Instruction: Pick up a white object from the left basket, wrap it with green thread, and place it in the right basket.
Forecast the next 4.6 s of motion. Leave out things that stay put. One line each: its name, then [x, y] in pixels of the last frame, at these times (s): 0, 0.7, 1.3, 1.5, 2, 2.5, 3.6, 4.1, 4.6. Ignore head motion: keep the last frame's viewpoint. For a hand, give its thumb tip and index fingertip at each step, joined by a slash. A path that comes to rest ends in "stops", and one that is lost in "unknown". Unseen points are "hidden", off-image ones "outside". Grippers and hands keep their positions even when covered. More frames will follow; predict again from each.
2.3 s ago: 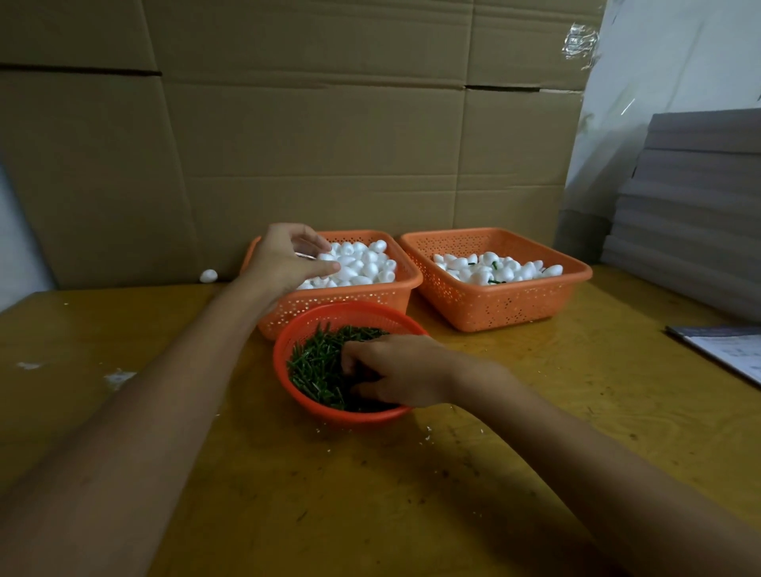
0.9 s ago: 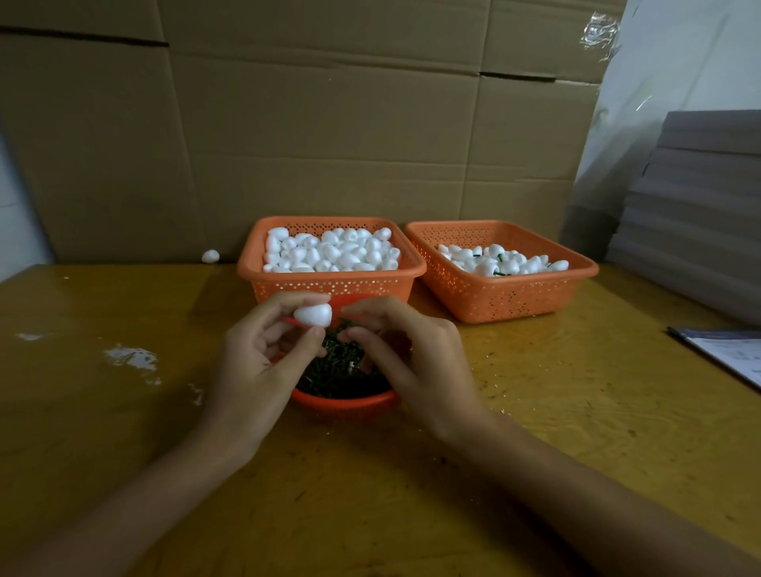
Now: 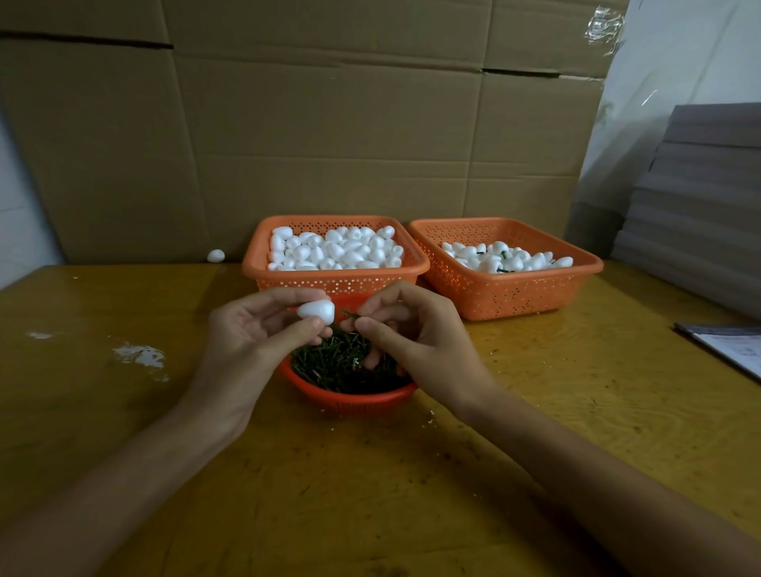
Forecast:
white foam egg: [316, 312] [317, 312] [325, 310] [338, 324] [505, 210] hidden hidden hidden hidden
left hand: [321, 320]/[323, 294] [319, 330]/[309, 296] [319, 320]/[316, 295] [336, 338]/[332, 309] [370, 374]/[374, 376] [371, 379]/[362, 395] [337, 242]/[342, 234] unknown
right hand: [360, 323]/[366, 317] [361, 331]/[362, 321] [363, 322]/[372, 316] [361, 331]/[377, 320] [507, 230]/[517, 226] [435, 266]/[430, 275] [384, 366]/[357, 367] [385, 345]/[358, 337] [377, 339]/[361, 323]

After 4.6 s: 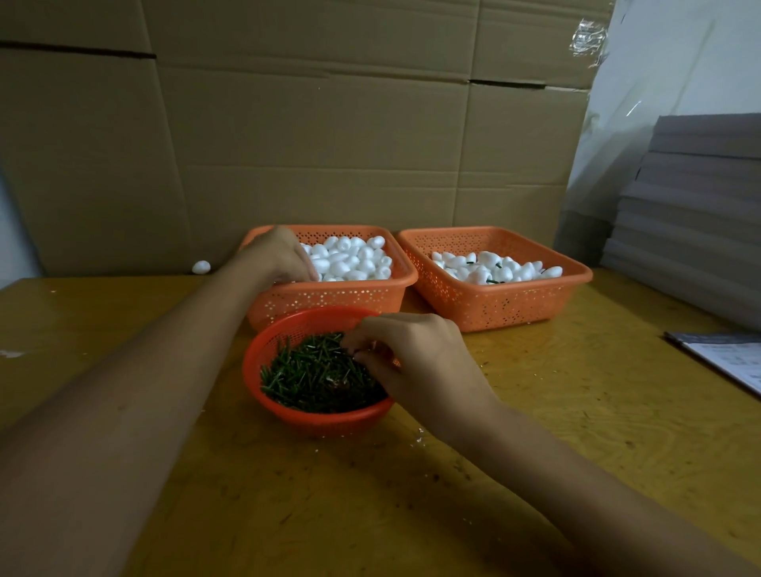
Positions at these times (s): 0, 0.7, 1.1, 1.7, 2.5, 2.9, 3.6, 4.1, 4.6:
white foam egg: hidden [289, 306] [281, 315] [293, 335] [294, 319] [301, 319] [329, 348] hidden hidden
left hand: [310, 286]/[313, 274] [280, 310]/[290, 285] [277, 321]/[279, 290] [314, 367]/[298, 312] [284, 318]/[287, 292] [287, 324]/[292, 302] [339, 360]/[321, 298] [350, 383]/[344, 389] [336, 375]/[344, 398]
right hand: [364, 355]/[346, 338] [366, 348]/[357, 289] [358, 352]/[341, 299] [358, 355]/[350, 321] [352, 338]/[351, 324] [351, 335]/[345, 324] [336, 356]/[364, 336] unknown

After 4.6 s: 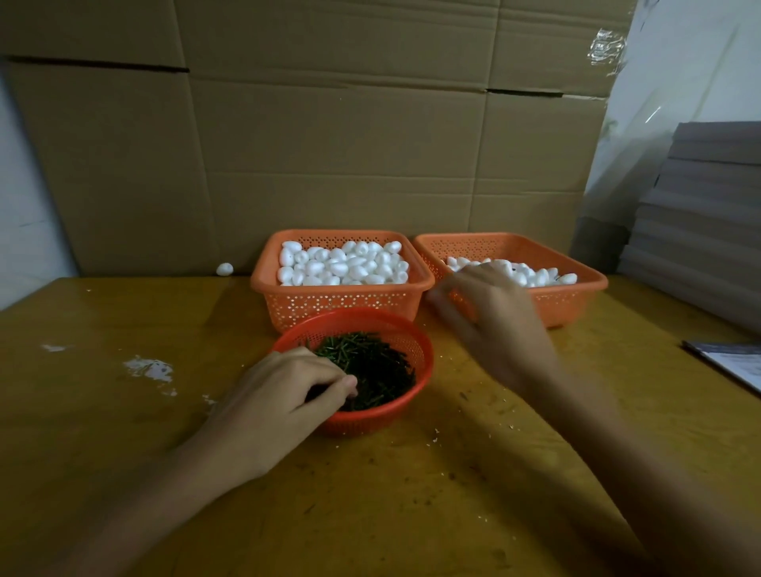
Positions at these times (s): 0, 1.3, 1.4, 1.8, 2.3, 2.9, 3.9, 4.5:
white foam egg: hidden hidden hidden [335, 279] [333, 315] [328, 329] [321, 312] [343, 331]
short green stem: hidden hidden hidden [367, 327] [367, 334] [369, 336] [345, 336] hidden
right hand: [437, 294]/[436, 299] [357, 387]/[346, 372] [358, 382]/[350, 369] [371, 343]/[376, 328] [373, 349]/[379, 339] [374, 348]/[379, 339] [357, 350]/[363, 349] [358, 351]/[374, 343]

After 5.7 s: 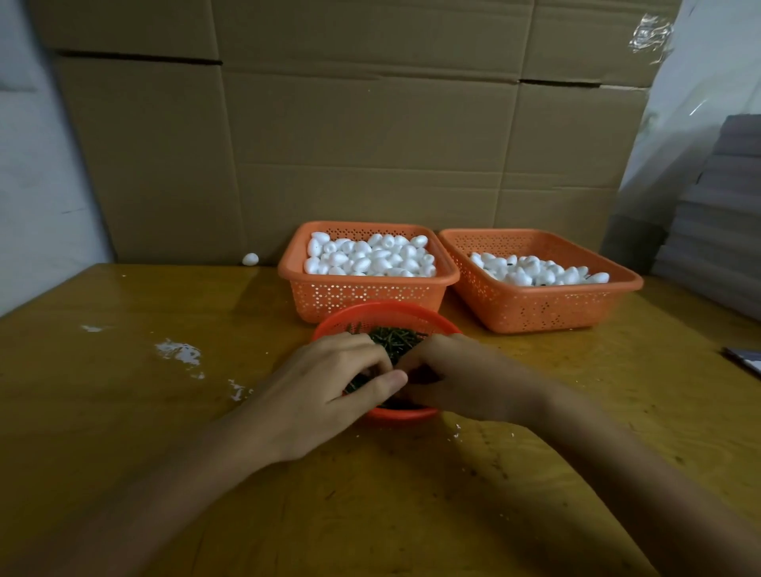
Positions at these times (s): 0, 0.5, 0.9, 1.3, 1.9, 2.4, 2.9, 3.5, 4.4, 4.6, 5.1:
white foam egg: hidden hidden hidden [360, 243] [392, 343] [379, 334] [365, 324] [358, 320] [366, 331] [365, 326] [359, 313]
short green stem: hidden hidden hidden hidden hidden hidden [387, 333] [391, 328] [391, 332] [391, 331] [400, 321]
right hand: [398, 391]/[391, 399] [394, 402]/[385, 398] [392, 401]/[384, 397] [399, 397]/[378, 393] [399, 400]/[381, 387] [393, 362]/[388, 351] [392, 345]/[393, 338] [395, 339]/[399, 333] [395, 343]/[399, 337] [394, 343]/[399, 337] [399, 324]/[405, 324]

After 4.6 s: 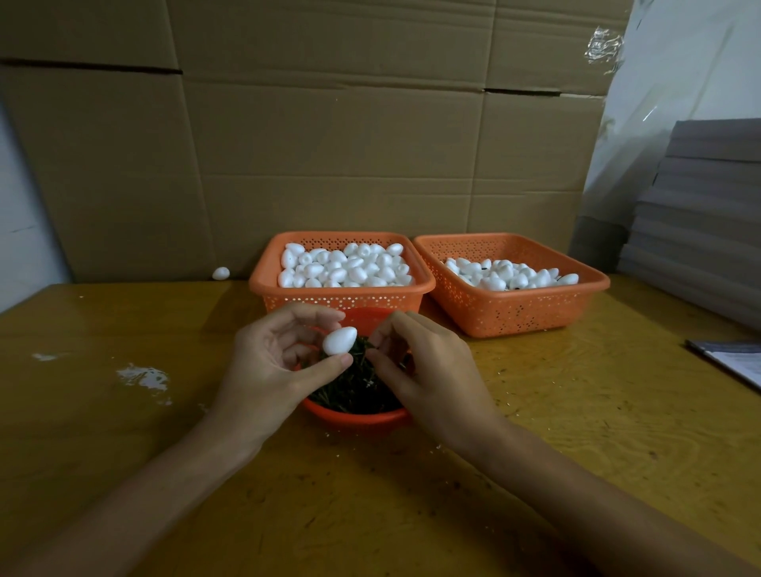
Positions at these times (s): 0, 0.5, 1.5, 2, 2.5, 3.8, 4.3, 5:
white foam egg: [340, 341] [333, 328] [336, 332] [342, 341] [351, 342] hidden hidden hidden
short green stem: [367, 344] [376, 333] [364, 329] [363, 340] hidden hidden hidden hidden
left hand: [355, 357]/[342, 314] [336, 337]/[334, 310] [339, 341]/[334, 319] [348, 357]/[341, 328] [359, 366]/[350, 311] [387, 412]/[370, 400] [379, 280]/[358, 289] [347, 258]/[339, 251]
right hand: [372, 355]/[376, 349] [376, 337]/[381, 337] [379, 335]/[376, 324] [373, 346]/[367, 337] [377, 345]/[373, 339] [354, 379]/[379, 406] [353, 383]/[381, 414] [352, 380]/[378, 403]

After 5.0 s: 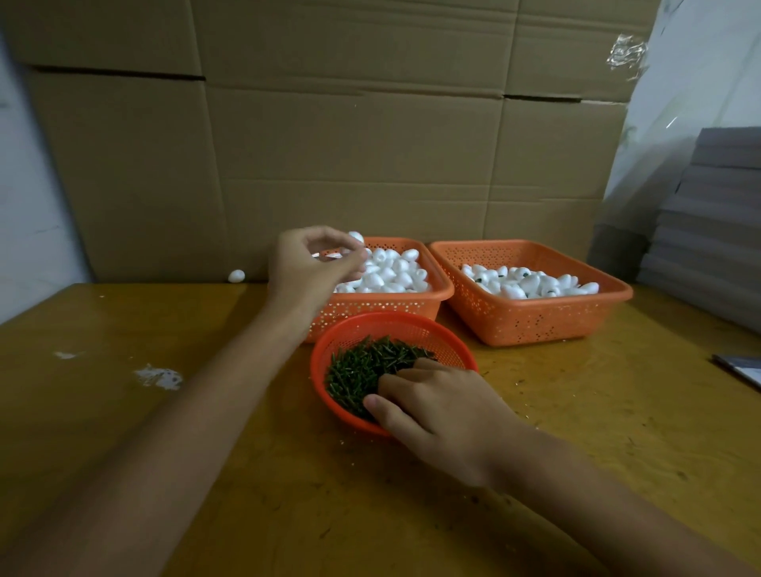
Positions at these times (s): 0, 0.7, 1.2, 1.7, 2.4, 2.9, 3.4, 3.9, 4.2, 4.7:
white foam egg: [354, 240] [363, 345] [361, 352] [364, 351] [358, 341] [349, 338] [349, 340] [346, 347] [352, 355] [358, 362]
short green stem: hidden hidden hidden hidden [382, 367] [384, 341] [392, 345] [407, 327] [409, 331] [410, 344]
left hand: [364, 263]/[356, 256] [374, 368]/[366, 336] [376, 373]/[381, 338] [386, 366]/[380, 331] [360, 338]/[363, 320] [355, 343]/[343, 323] [351, 348]/[350, 310] [356, 364]/[363, 336] [366, 370]/[352, 319] [374, 376]/[370, 352]
right hand: [369, 388]/[394, 412] [367, 392]/[382, 412] [366, 391]/[390, 417] [372, 396]/[395, 403] [389, 374]/[384, 364] [404, 349]/[394, 341] [401, 359]/[410, 356] [415, 335]/[409, 335] [406, 344]/[412, 352] [406, 354]/[408, 354]

